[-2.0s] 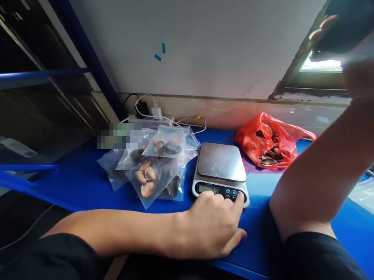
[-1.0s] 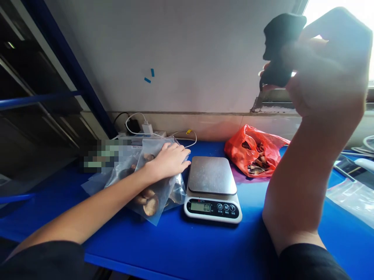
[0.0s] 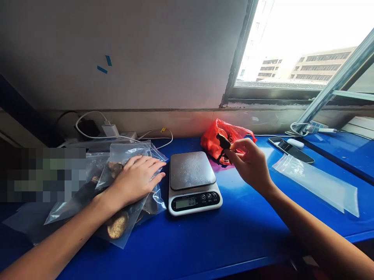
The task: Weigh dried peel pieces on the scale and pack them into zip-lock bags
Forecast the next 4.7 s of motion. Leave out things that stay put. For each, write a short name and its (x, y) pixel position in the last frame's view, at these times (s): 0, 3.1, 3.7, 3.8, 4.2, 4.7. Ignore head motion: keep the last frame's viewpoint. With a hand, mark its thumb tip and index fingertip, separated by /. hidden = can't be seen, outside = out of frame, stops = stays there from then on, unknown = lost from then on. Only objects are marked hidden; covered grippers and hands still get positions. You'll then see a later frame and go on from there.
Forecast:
bunch of dried peel pieces: (224, 142) (232, 170) (232, 170) (232, 170) (224, 167) (217, 163)
stack of empty zip-lock bags: (317, 183) hidden (285, 169) stops

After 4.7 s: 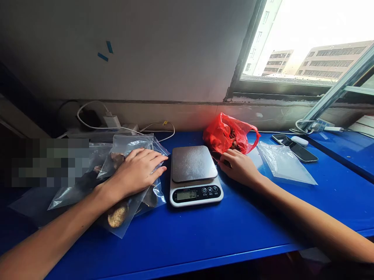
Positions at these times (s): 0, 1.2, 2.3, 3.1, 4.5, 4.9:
bunch of dried peel pieces: (217, 158) (190, 162) (188, 156) stops
left hand: (165, 166)/(167, 159) (165, 168)/(168, 162) (171, 164)/(170, 149) (167, 165)/(170, 152) (167, 166)/(169, 160) (166, 166)/(168, 160)
right hand: (220, 161)/(221, 163) (200, 153)/(199, 158) (244, 133)/(239, 133) (261, 138)/(252, 132) (233, 146)/(226, 140) (238, 135)/(237, 129)

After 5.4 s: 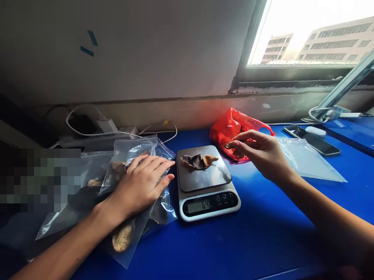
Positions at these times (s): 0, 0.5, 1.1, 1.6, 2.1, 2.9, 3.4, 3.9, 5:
tan dried peel piece: (230, 145) (221, 148) (199, 164) stops
right hand: (230, 144)/(232, 141) (226, 149)/(227, 150) (213, 161)/(208, 161) (259, 128)/(261, 136) (250, 144)/(247, 143) (254, 145)/(246, 142) (251, 147)/(243, 138) (258, 144)/(254, 142) (260, 133)/(262, 137)

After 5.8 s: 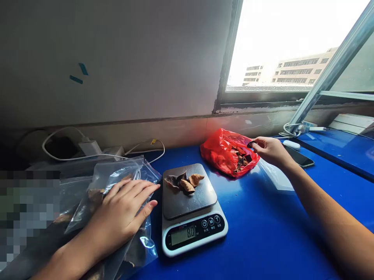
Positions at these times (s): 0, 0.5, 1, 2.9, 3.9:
clear zip-lock bag: hidden hidden hidden (274, 166) outside
left hand: (153, 202)/(158, 190) (152, 202)/(158, 190) (151, 202)/(158, 189) (157, 201)/(161, 189) outside
right hand: (250, 144)/(248, 148) (245, 158)/(243, 161) (245, 151)/(239, 151) (267, 153)/(266, 156) outside

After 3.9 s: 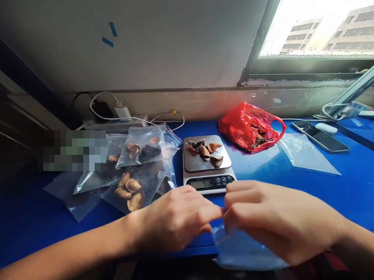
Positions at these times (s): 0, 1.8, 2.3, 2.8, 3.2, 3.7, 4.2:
clear zip-lock bag: (248, 249) hidden (257, 222) (266, 234) (266, 236) stops
right hand: (245, 220)/(233, 235) (263, 165)/(248, 164) (237, 178)/(231, 182) unknown

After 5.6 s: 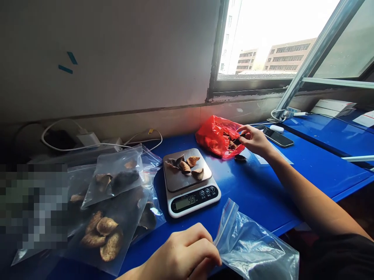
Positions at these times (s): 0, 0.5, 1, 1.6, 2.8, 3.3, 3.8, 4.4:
curved dried peel piece: (198, 173) (198, 173) (198, 173) (198, 173) (222, 145) hidden hidden hidden
dark dried peel piece: (238, 141) (235, 138) (208, 161) (206, 163) (202, 173) stops
clear zip-lock bag: (255, 245) (255, 246) (254, 243) (255, 246) (257, 248) (255, 251) (255, 254) (250, 254)
left hand: (212, 262)/(218, 269) (213, 262)/(218, 270) (214, 268)/(219, 275) (205, 268)/(220, 276) (205, 267)/(221, 274) (206, 269)/(222, 277) (212, 267)/(224, 240) (209, 262)/(217, 274)
right hand: (239, 139)/(236, 135) (237, 136)/(234, 135) (210, 161)/(209, 160) (208, 164)/(205, 162) (221, 150)/(216, 144) (233, 137)/(238, 143) (239, 137)/(238, 136) (221, 190)/(227, 191)

